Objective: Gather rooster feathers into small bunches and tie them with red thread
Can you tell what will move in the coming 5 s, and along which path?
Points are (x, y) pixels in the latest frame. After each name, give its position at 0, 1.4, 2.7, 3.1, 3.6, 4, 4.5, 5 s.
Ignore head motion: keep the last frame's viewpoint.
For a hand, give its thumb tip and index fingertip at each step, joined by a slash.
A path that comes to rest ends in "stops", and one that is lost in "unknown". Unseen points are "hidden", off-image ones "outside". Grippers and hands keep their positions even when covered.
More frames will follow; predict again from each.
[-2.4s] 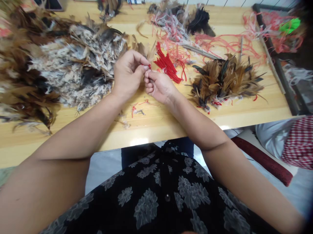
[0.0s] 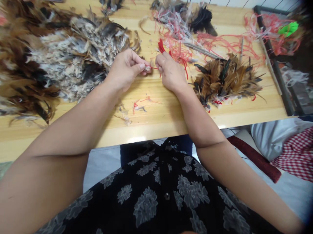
bunch of brown rooster feathers: (139, 57) (140, 57) (146, 61) (147, 64) (148, 62) stops
piece of red thread: (153, 68) (153, 67) (152, 69) (152, 72) (149, 72) (148, 71) (151, 71) (150, 73)
left hand: (153, 65)/(137, 65) (151, 61)/(144, 61) (157, 67)/(142, 68) (158, 64)/(144, 68) (157, 79)/(147, 73) (158, 71)/(148, 73) (154, 71)/(145, 68) (152, 76)/(146, 71)
right hand: (158, 71)/(154, 71) (161, 70)/(155, 74) (158, 75)/(150, 75) (157, 73)/(154, 73) (147, 68)/(145, 78) (144, 58)/(143, 69) (154, 71)/(146, 69) (151, 73)/(150, 72)

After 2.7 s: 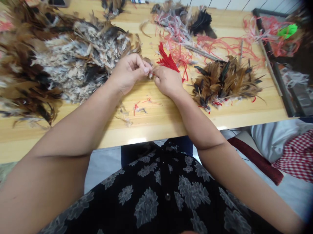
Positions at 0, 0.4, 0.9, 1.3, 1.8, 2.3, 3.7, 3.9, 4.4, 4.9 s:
left hand: (157, 69)/(142, 70) (158, 66)/(144, 70) (157, 81)/(148, 75) (158, 73)/(148, 75) (155, 73)/(145, 70) (153, 78)/(146, 73) (157, 74)/(146, 71) (156, 74)/(147, 71) (154, 73)/(147, 71) (152, 76)/(148, 73)
right hand: (158, 77)/(150, 76) (158, 75)/(154, 75) (148, 70)/(145, 80) (144, 60)/(144, 71) (154, 73)/(147, 71) (152, 75)/(151, 74) (152, 74)/(150, 73) (152, 73)/(150, 72) (151, 75)/(151, 74) (151, 73)/(150, 72)

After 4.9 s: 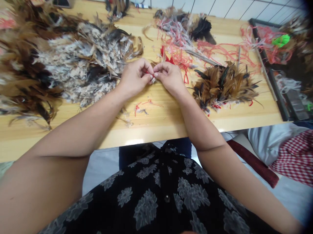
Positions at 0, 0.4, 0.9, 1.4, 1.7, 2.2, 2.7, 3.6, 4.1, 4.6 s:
bunch of brown rooster feathers: (153, 67) (154, 68) (157, 67) (158, 68) (154, 68) (155, 68) (149, 62) (152, 48) (151, 48) (154, 52)
left hand: (153, 78)/(150, 75) (156, 78)/(149, 74) (152, 80)/(148, 78) (154, 83)/(148, 81) (159, 73)/(150, 74) (156, 76)/(149, 68) (159, 75)/(148, 68) (158, 69)/(141, 60) (158, 63)/(142, 60) (156, 69)/(144, 66)
right hand: (153, 75)/(151, 73) (154, 76)/(153, 77) (161, 72)/(159, 74) (164, 73)/(162, 73) (157, 76)/(157, 76) unknown

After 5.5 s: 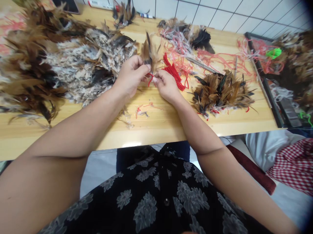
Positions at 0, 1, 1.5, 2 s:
bunch of brown rooster feathers: (151, 55) (152, 56) (138, 54) (143, 57)
left hand: (154, 71)/(141, 69) (161, 66)/(143, 75) (154, 71)/(142, 70) (160, 74)/(147, 73)

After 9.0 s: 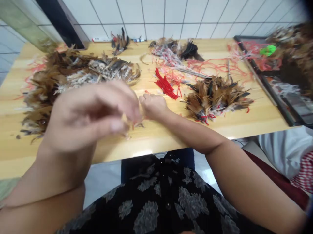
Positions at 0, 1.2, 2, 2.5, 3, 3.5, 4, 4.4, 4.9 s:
small bunch of tan feathers: hidden hidden (137, 88) (140, 83) (142, 81) (141, 82) (138, 83) (143, 82) (141, 83)
left hand: (136, 109)/(129, 95) (128, 88)/(120, 87) (146, 93)/(132, 95) (123, 86)/(119, 84) (126, 94)/(124, 92) (140, 86)/(128, 92) (144, 88)/(131, 92) (139, 86)/(131, 92) (145, 89)/(137, 95)
right hand: (146, 101)/(142, 102) (145, 99)/(143, 101) (138, 97)/(138, 100) (134, 94)/(142, 96) (133, 91)/(144, 95) (132, 91)/(143, 96) (130, 95)/(142, 97) (131, 90)/(145, 95) (130, 92)/(143, 96)

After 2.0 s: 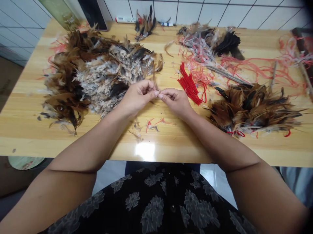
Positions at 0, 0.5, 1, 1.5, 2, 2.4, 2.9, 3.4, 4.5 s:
small bunch of tan feathers: (156, 84) (160, 79) (162, 77) (162, 78) (158, 80) (163, 78) (162, 80) (161, 80) (160, 82)
left hand: (165, 93)/(150, 92) (141, 79)/(137, 76) (142, 88)/(140, 86) (160, 83)/(146, 88) (164, 86)/(149, 88) (159, 82)/(149, 89) (165, 87)/(155, 93) (162, 86)/(149, 89) (161, 85)/(149, 86)
right hand: (154, 94)/(154, 97) (152, 91)/(159, 94) (152, 87)/(162, 92) (150, 88)/(160, 93) (147, 92)/(159, 95) (149, 86)/(163, 93) (148, 89)/(161, 94) (149, 90)/(160, 95) (147, 93)/(162, 97)

